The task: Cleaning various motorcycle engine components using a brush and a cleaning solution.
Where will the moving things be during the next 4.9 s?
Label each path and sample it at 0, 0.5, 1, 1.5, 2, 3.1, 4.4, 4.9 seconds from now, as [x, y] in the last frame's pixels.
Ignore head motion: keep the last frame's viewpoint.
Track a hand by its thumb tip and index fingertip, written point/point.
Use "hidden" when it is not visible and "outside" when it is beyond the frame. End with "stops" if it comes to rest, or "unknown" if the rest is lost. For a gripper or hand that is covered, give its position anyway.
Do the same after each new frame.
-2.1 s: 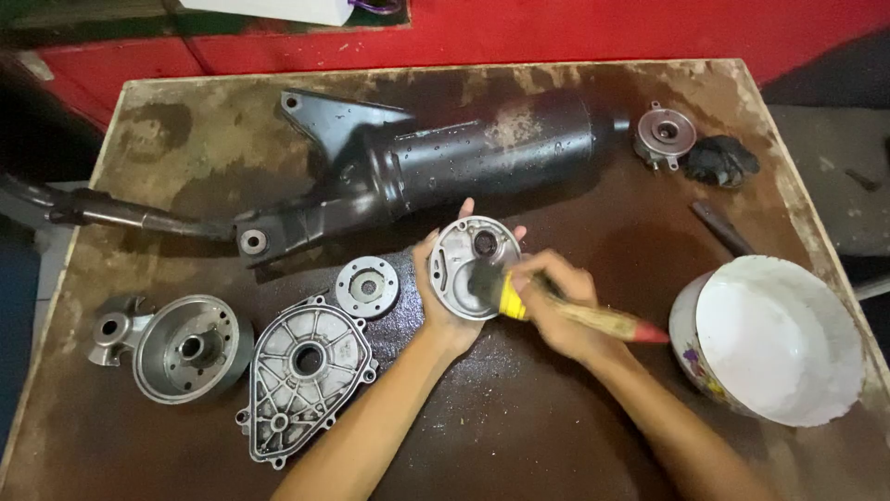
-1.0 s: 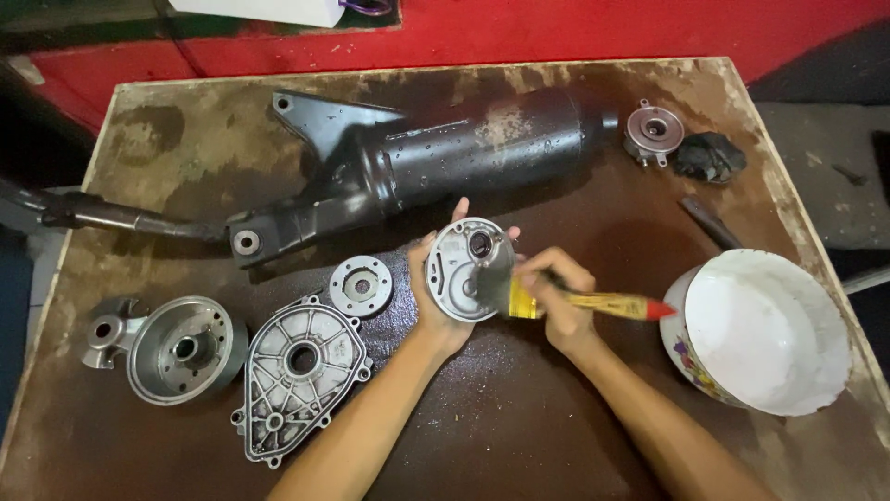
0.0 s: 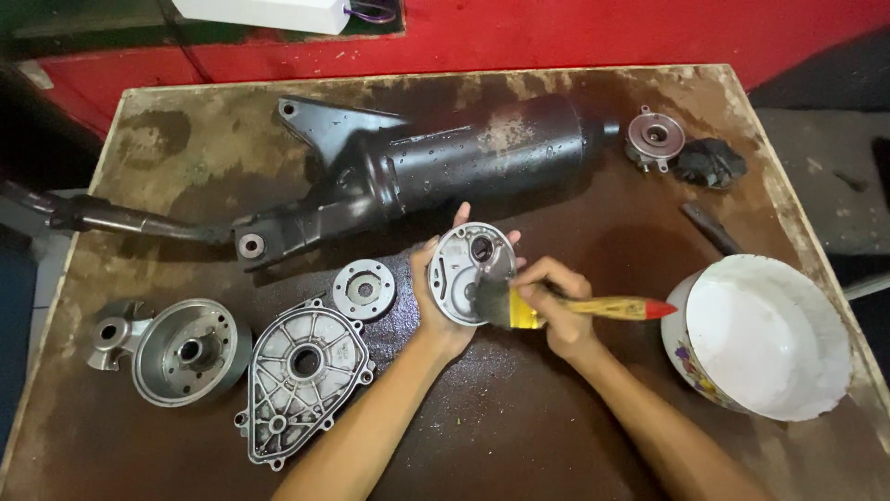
paintbrush with yellow ferrule and red tip: [573, 306] [568, 305] [571, 318] [801, 300] [731, 320] [562, 292] [561, 290] [552, 280]
right hand: [530, 290]/[520, 288] [521, 290]/[515, 290] [518, 306]/[511, 291] [754, 307]/[765, 297] [641, 273]/[648, 261] [508, 276]/[514, 261] [509, 270]/[514, 259] [493, 262]/[497, 253]

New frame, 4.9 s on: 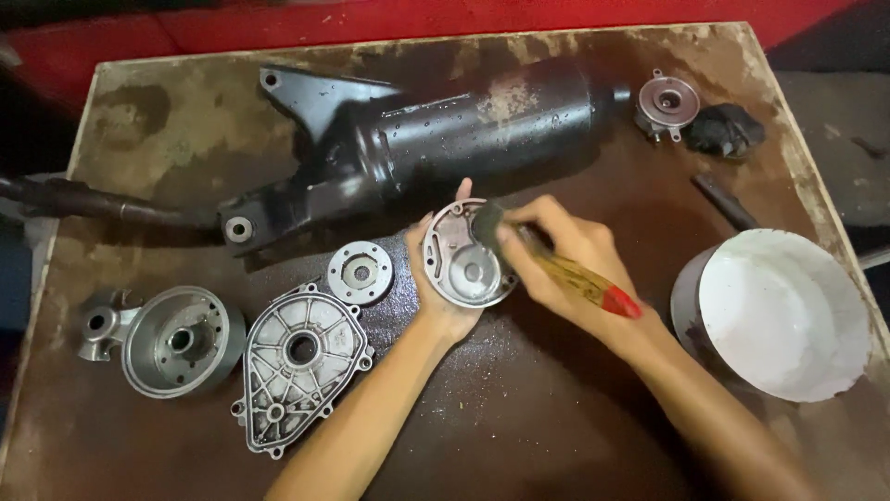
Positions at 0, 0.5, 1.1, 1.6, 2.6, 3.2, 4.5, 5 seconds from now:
paintbrush with yellow ferrule and red tip: [556, 267] [554, 270] [567, 278] [576, 275] [578, 272] [583, 277] [563, 307] [568, 305]
round silver engine cover: [471, 253] [473, 256] [469, 256] [470, 254] [472, 257] [473, 256] [491, 271] [495, 273]
left hand: [425, 216]/[469, 182] [425, 218]/[473, 188] [418, 216]/[470, 182] [420, 218]/[467, 186] [423, 221]/[472, 181] [424, 222]/[469, 185] [449, 224]/[505, 201] [451, 226]/[505, 199]
right hand: [492, 250]/[497, 240] [485, 260]/[483, 244] [512, 266]/[514, 247] [518, 258]/[524, 247] [512, 263]/[513, 253] [518, 256]/[524, 243] [496, 285]/[499, 266] [494, 285]/[496, 266]

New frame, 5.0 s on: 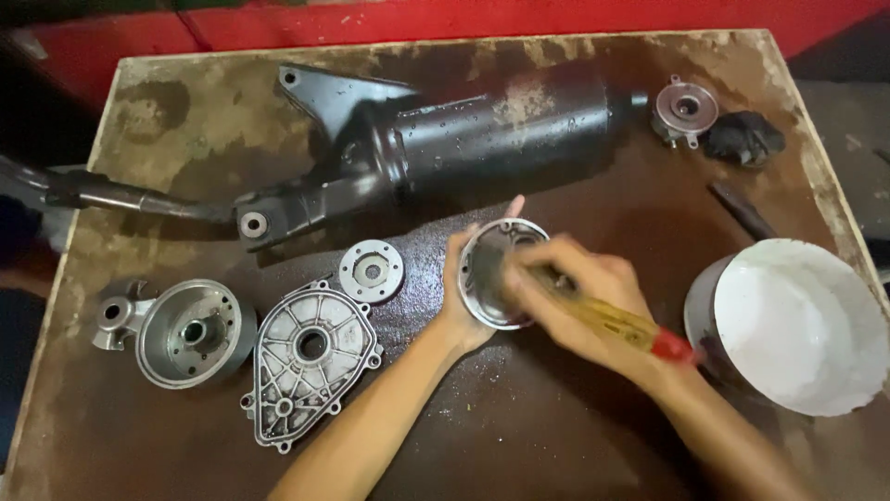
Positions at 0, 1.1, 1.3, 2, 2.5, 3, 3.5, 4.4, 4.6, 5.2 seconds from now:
paintbrush with yellow ferrule and red tip: [580, 306] [578, 314] [593, 295] [590, 300] [580, 308] [579, 305] [602, 295] [597, 289] [588, 297] [587, 313]
round silver engine cover: [506, 273] [485, 263] [480, 260] [483, 262] [480, 263] [480, 264] [478, 264] [477, 257] [469, 257] [476, 262]
left hand: [463, 225]/[517, 200] [434, 225]/[485, 183] [428, 224]/[479, 182] [434, 226]/[482, 184] [432, 220]/[483, 183] [432, 224]/[480, 185] [428, 229]/[478, 188] [431, 221]/[477, 183] [423, 220]/[465, 182] [431, 223]/[469, 183]
right hand: [505, 285]/[508, 266] [518, 295]/[521, 278] [524, 281]/[530, 263] [519, 290]/[519, 272] [519, 293]/[518, 278] [522, 280]/[522, 264] [539, 264]/[546, 249] [549, 248]/[568, 246] [537, 266]/[555, 266] [550, 271]/[565, 276]

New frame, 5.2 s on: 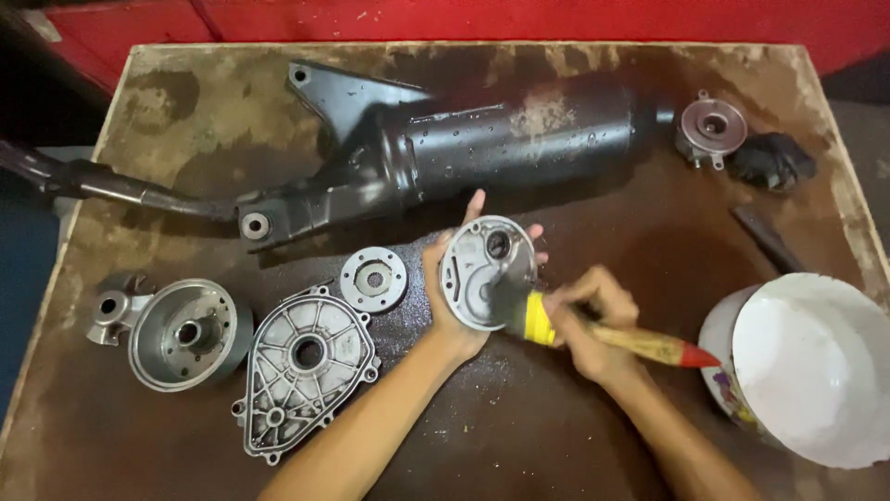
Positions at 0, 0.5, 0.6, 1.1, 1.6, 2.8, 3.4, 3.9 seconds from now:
paintbrush with yellow ferrule and red tip: [601, 334] [603, 329] [620, 310] [615, 312] [617, 308] [598, 321] [597, 335] [587, 340]

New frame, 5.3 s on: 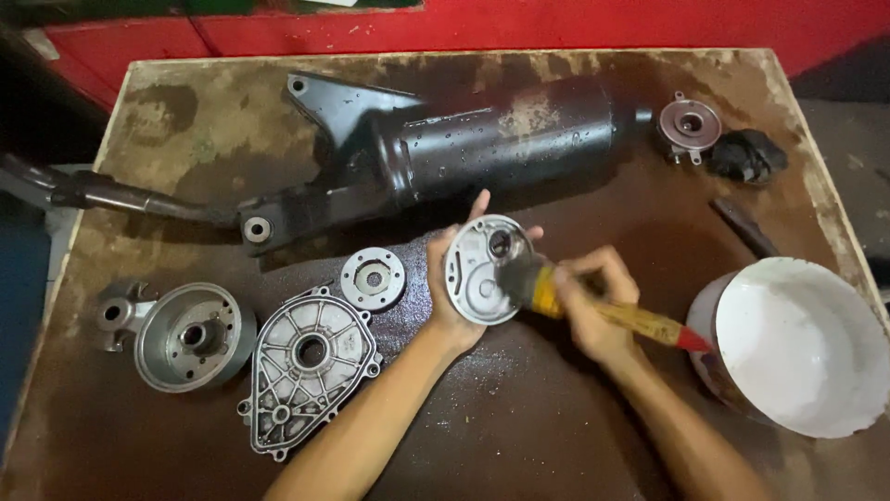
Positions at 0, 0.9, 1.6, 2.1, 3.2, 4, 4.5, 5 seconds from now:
paintbrush with yellow ferrule and red tip: [605, 310] [574, 336] [603, 287] [605, 303] hidden [729, 306] [802, 288] [583, 300]
round silver engine cover: [489, 269] [508, 283] [511, 296] [521, 302] [683, 237] stops
small metal disc with holes: [371, 278] [371, 278] [371, 278] [371, 278] [371, 278] [458, 259] [514, 254] [508, 258]
left hand: [448, 227]/[492, 190] [477, 223]/[537, 215] [492, 235]/[556, 248] [493, 237]/[552, 239] [547, 257]/[536, 236] [487, 269]/[482, 223] [483, 227]/[530, 219] [487, 232]/[525, 213]
right hand: [552, 281]/[561, 279] [521, 304]/[524, 291] [531, 290]/[532, 280] [541, 314]/[540, 303] unknown

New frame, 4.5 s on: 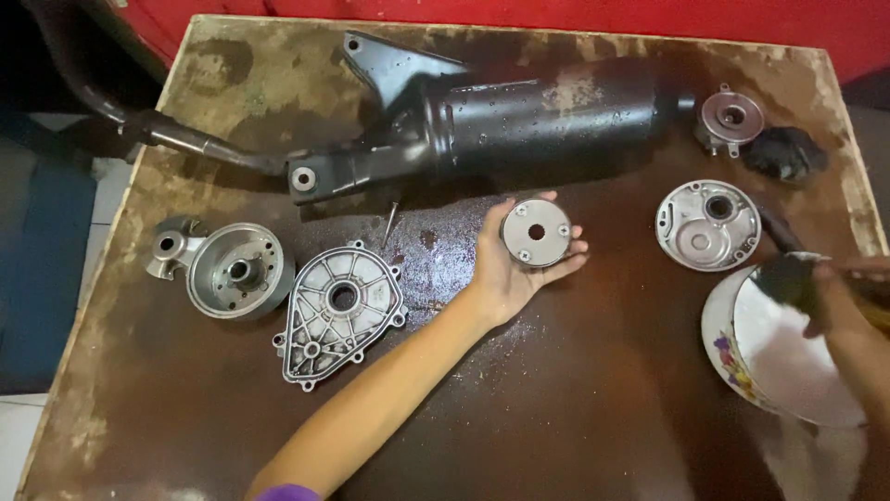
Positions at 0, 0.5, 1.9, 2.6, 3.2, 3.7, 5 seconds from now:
paintbrush with yellow ferrule and red tip: [827, 289] [602, 277] [606, 296] [601, 298] [608, 272] [603, 276] [599, 279]
right hand: [791, 286]/[787, 283] [559, 243]/[568, 239] [566, 260]/[573, 257] [563, 258]/[572, 256] [571, 243]/[581, 242] stops

